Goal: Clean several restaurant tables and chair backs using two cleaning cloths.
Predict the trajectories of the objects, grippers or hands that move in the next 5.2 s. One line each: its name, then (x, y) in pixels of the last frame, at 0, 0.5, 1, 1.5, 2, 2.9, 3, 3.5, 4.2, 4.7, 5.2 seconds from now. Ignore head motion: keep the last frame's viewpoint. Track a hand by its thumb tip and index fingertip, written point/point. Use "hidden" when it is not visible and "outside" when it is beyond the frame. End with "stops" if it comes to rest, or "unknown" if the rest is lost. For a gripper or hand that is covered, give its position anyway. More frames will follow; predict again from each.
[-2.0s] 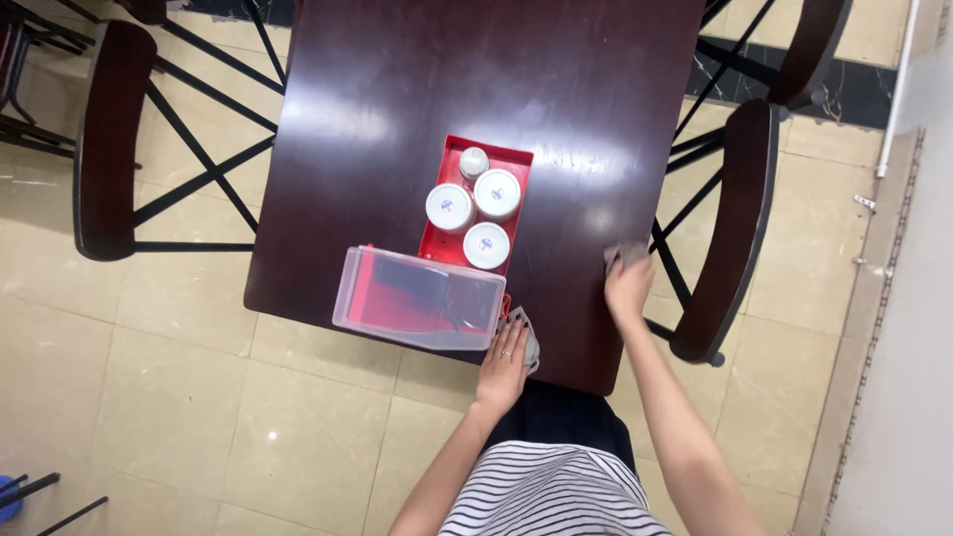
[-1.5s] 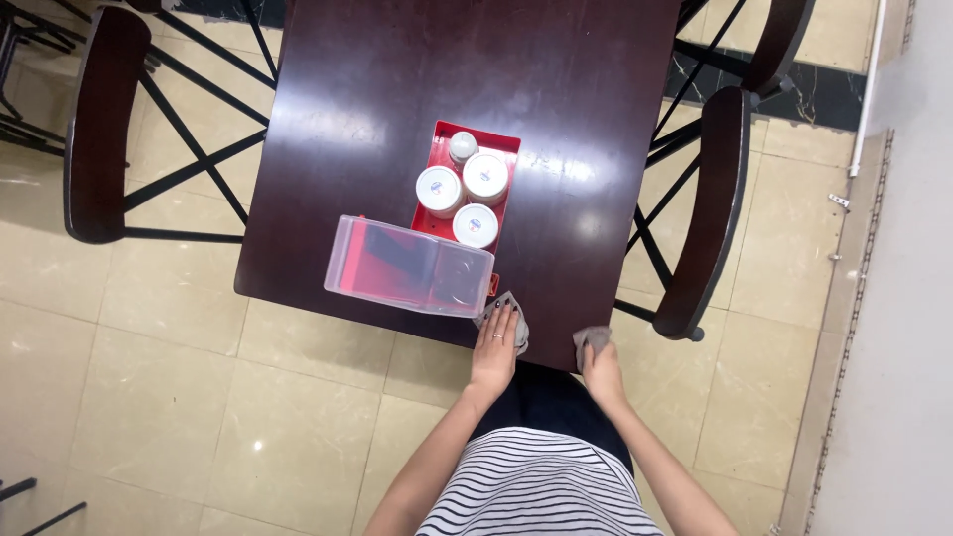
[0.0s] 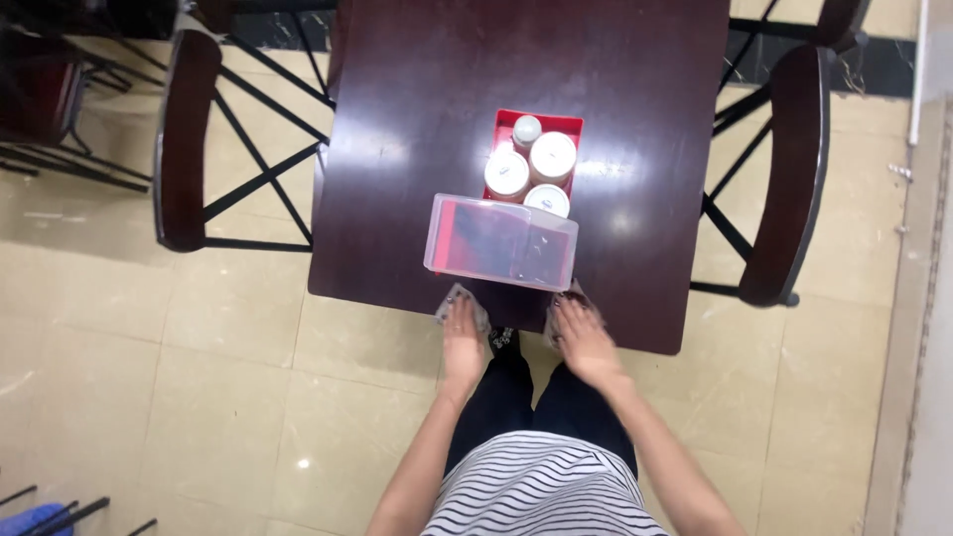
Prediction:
light gray cleaning cloth: (462, 310) (516, 315) (518, 316) (518, 315) (513, 314) (421, 298) (420, 298) (410, 295) (411, 274) (418, 298) (350, 218)
brownish gray cleaning cloth: (572, 313) (628, 320) (659, 340) (584, 290) (567, 303) (576, 337) (501, 328) (550, 336) (510, 313) (486, 311) (411, 217)
left hand: (475, 334)/(467, 299) (516, 342)/(531, 309) (523, 346)/(532, 309) (526, 344)/(534, 306) (511, 340)/(528, 309) (418, 327)/(435, 299) (417, 325)/(433, 298) (409, 322)/(423, 294) (428, 298)/(417, 264) (419, 327)/(427, 290) (348, 247)/(357, 215)
right hand: (567, 326)/(570, 294) (604, 327)/(636, 305) (651, 342)/(684, 332) (585, 309)/(586, 279) (574, 316)/(574, 291) (557, 332)/(560, 332) (501, 321)/(507, 325) (548, 325)/(542, 329) (486, 322)/(502, 309) (486, 321)/(497, 302) (392, 244)/(405, 218)

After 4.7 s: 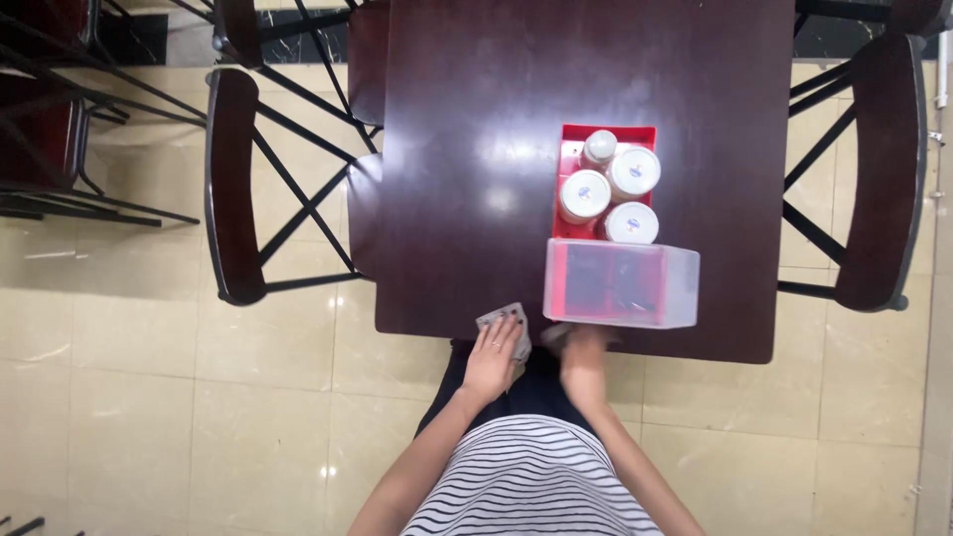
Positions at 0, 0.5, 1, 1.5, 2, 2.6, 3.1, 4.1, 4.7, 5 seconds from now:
light gray cleaning cloth: (505, 329) (422, 252) (414, 252) (398, 253) (383, 288) (384, 307) (382, 326) (381, 334) (394, 328) (458, 334)
brownish gray cleaning cloth: (575, 335) (486, 246) (508, 234) (466, 229) (429, 303) (363, 251) (367, 270) (438, 326) (464, 312) (542, 322)
left hand: (508, 358)/(514, 321) (423, 282)/(430, 249) (417, 282)/(425, 251) (409, 284)/(410, 252) (394, 296)/(367, 270) (394, 317)/(381, 295) (387, 330)/(383, 307) (379, 340)/(380, 328) (401, 330)/(397, 329) (465, 333)/(469, 331)
right hand: (576, 346)/(585, 325) (469, 275)/(481, 247) (484, 257)/(501, 230) (456, 255)/(462, 223) (433, 322)/(418, 297) (362, 277)/(365, 266) (366, 291)/(373, 282) (458, 351)/(430, 336) (478, 339)/(453, 315) (552, 348)/(530, 320)

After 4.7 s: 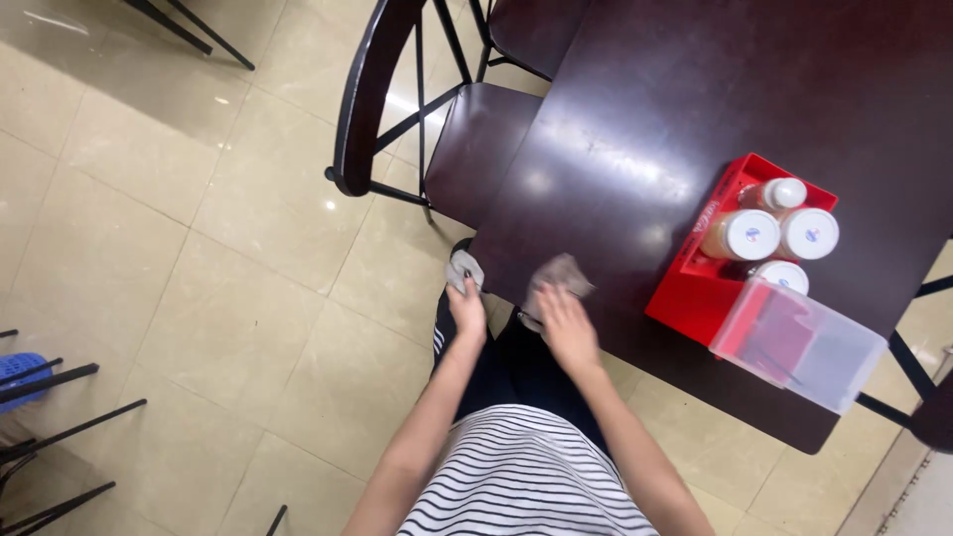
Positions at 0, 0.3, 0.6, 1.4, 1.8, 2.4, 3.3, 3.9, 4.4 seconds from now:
light gray cleaning cloth: (463, 271) (519, 302) (460, 271) (501, 305) (583, 347) (566, 340) (603, 343) (616, 338) (602, 295)
brownish gray cleaning cloth: (555, 287) (628, 329) (533, 271) (581, 339) (709, 408) (673, 398) (767, 374) (750, 386) (784, 394)
left hand: (472, 276)/(463, 273) (529, 304)/(529, 303) (475, 277)/(465, 265) (515, 305)/(510, 299) (590, 348)/(589, 346) (581, 340)/(577, 339) (613, 359)/(592, 331) (619, 362)/(622, 323) (590, 327)/(604, 289)
right hand: (558, 319)/(543, 286) (625, 357)/(617, 322) (532, 307)/(527, 273) (582, 333)/(579, 326) (704, 401)/(703, 391) (679, 396)/(668, 387) (736, 399)/(757, 367) (729, 416)/(733, 381) (727, 380)/(760, 362)

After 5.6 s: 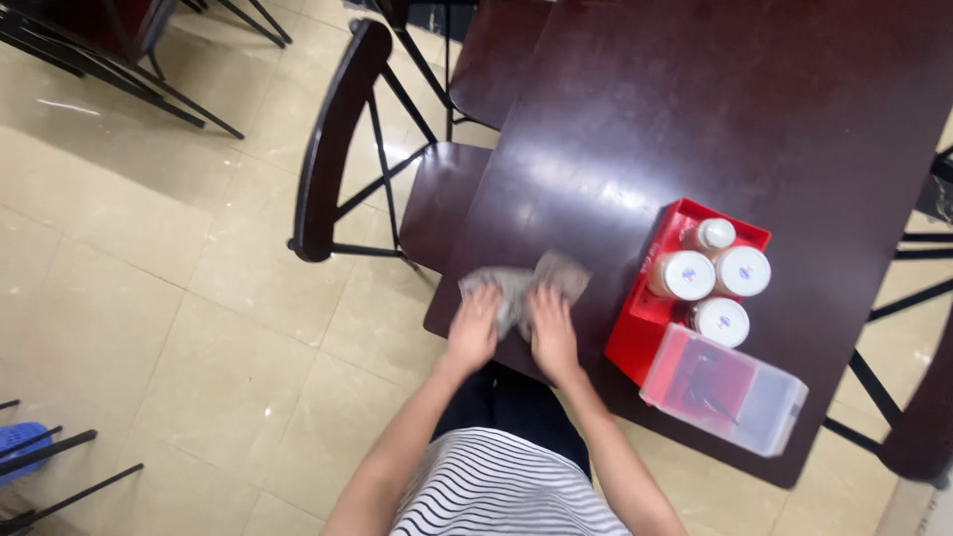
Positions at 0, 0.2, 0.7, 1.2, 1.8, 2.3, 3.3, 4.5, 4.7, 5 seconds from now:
light gray cleaning cloth: (496, 293) (495, 331) (450, 301) (414, 292) (291, 204) (317, 128) (347, 103) (366, 32) (364, 26) (366, 17)
brownish gray cleaning cloth: (555, 283) (560, 317) (502, 276) (449, 236) (348, 243) (307, 135) (331, 157) (359, 77) (384, 24) (355, 134)
left hand: (488, 326)/(496, 293) (481, 352)/(492, 319) (435, 316)/(457, 298) (401, 303)/(416, 282) (287, 213)/(285, 203) (301, 139)/(316, 135) (341, 108)/(356, 111) (357, 37)/(373, 47) (355, 36)/(371, 46) (355, 28)/(373, 38)
right hand: (541, 324)/(538, 291) (544, 352)/(534, 319) (489, 310)/(477, 276) (447, 273)/(430, 239) (359, 242)/(361, 238) (291, 148)/(319, 128) (335, 153)/(345, 142) (353, 79)/(374, 70) (372, 26)/(395, 24) (348, 131)/(363, 132)

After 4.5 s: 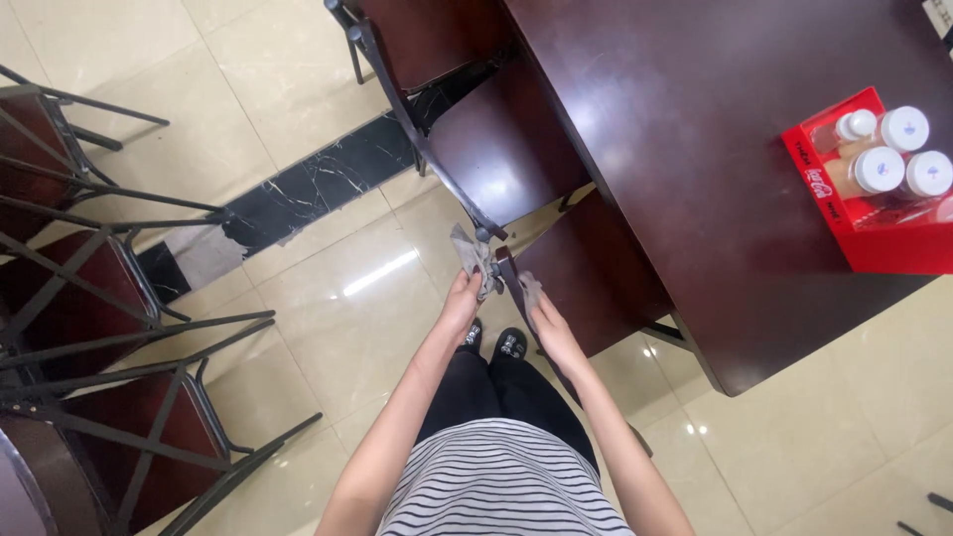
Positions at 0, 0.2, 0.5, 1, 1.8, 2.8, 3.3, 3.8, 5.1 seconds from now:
light gray cleaning cloth: (475, 259) (473, 257) (474, 251) (467, 251) (510, 307) (529, 339) (565, 407) (551, 405) (486, 300)
brownish gray cleaning cloth: (530, 295) (512, 242) (553, 332) (532, 308) (566, 367) (598, 403) (573, 378) (594, 413) (509, 244)
left hand: (478, 270)/(487, 262) (480, 271)/(487, 263) (484, 267)/(487, 258) (484, 268)/(486, 262) (507, 315)/(510, 318) (533, 342)/(541, 334) (575, 402)/(583, 394) (557, 392)/(567, 386) (481, 284)/(495, 284)
right hand: (532, 302)/(528, 278) (513, 253)/(512, 233) (554, 336)/(548, 323) (537, 332)/(537, 298) (569, 386)/(575, 362) (606, 423)/(609, 400) (584, 397)/(581, 366) (600, 434)/(609, 395) (506, 267)/(511, 244)

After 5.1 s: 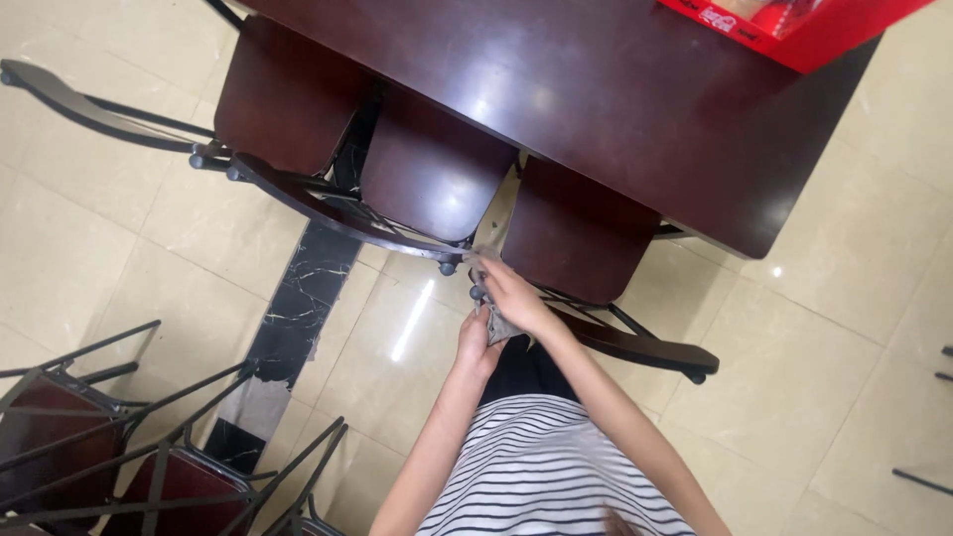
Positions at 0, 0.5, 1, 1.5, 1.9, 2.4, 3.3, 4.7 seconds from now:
light gray cleaning cloth: (497, 317) (487, 314) (494, 325) (498, 262) (517, 280) (518, 283) (514, 287) (418, 203)
brownish gray cleaning cloth: (482, 264) (523, 292) (649, 333) (562, 314) (665, 350) (629, 336) (623, 356) (458, 290)
left hand: (484, 307)/(496, 298) (477, 305)/(487, 298) (465, 307)/(477, 302) (481, 271)/(485, 261) (495, 299)/(511, 286) (496, 302)/(509, 288) (490, 300)/(503, 288) (393, 218)/(409, 204)
right hand: (492, 284)/(485, 261) (538, 335)/(520, 295) (636, 338)/(633, 341) (560, 318)/(559, 320) (628, 349)/(647, 341) (622, 329)/(624, 332) (623, 348)/(621, 332) (453, 307)/(477, 285)

